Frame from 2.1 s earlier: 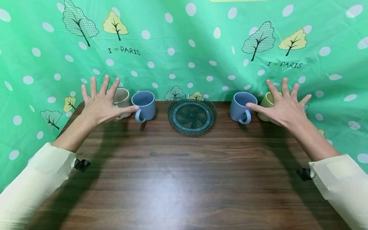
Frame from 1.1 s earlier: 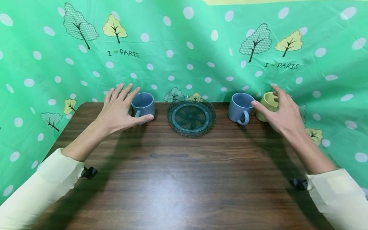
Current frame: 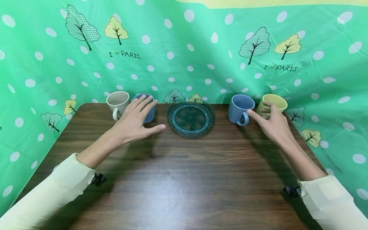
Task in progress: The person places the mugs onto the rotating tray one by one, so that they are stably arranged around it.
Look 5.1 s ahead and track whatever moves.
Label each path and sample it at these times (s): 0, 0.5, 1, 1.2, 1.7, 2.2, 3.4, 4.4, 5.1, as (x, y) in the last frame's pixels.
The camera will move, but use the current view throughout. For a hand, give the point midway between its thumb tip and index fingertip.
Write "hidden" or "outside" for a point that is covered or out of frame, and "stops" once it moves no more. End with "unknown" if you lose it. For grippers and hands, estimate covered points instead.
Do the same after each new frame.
blue mug: (241, 109) (241, 109) (241, 109) (241, 109) (241, 109) (241, 109) (241, 108) (234, 103) (225, 101)
left hand: (165, 113) (170, 119) (174, 122) (176, 123) (179, 126) (179, 129) unknown
right hand: (265, 106) (256, 112) (253, 115) (252, 115) (249, 118) (248, 118) (250, 119) (245, 115) (238, 114)

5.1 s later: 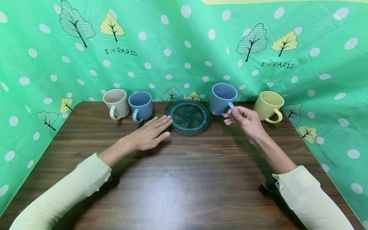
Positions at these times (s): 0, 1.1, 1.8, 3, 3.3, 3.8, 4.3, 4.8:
blue mug: (223, 98) (209, 103) (200, 108) (190, 114) (187, 115) stops
right hand: (235, 111) (223, 114) (217, 118) (208, 124) (206, 125) stops

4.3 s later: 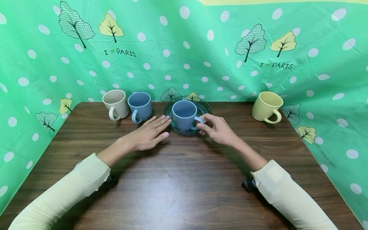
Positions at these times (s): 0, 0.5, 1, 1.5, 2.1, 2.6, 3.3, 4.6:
left hand: (175, 128) (175, 127) (173, 128) (173, 130) (174, 131) (175, 133) (178, 135) (183, 140)
right hand: (203, 126) (203, 125) (210, 124) (225, 119) (249, 114) (264, 111) (277, 110) (282, 114)

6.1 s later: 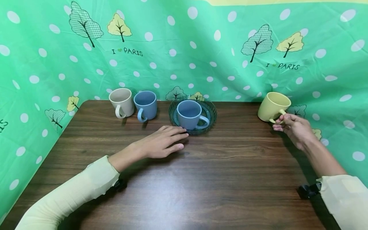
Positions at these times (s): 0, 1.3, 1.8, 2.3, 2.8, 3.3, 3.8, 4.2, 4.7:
yellow mug: (274, 107) (256, 104) (249, 104) (246, 103) (242, 104) (239, 104) (235, 104) (233, 102) (228, 103)
right hand: (287, 118) (272, 115) (266, 116) (262, 116) (259, 116) (256, 116) (253, 116) (251, 114) (247, 114)

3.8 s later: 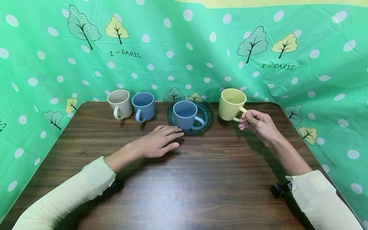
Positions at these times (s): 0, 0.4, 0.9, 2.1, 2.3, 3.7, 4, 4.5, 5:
yellow mug: (232, 104) (229, 103) (225, 103) (214, 105) (213, 105) (207, 106) stops
left hand: (186, 141) (186, 140) (185, 140) (184, 139) (184, 139) (182, 138) (182, 136) (182, 135) (180, 134)
right hand: (249, 116) (247, 114) (243, 114) (234, 114) (233, 115) (229, 114) (229, 114) (229, 112) (228, 109)

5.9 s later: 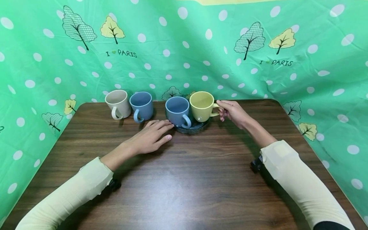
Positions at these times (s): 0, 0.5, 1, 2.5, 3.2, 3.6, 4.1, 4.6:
yellow mug: (202, 106) (201, 107) (201, 109) (200, 112) stops
right hand: (225, 106) (224, 104) (224, 103) (217, 104) (217, 106) (216, 107) (216, 105) (223, 117)

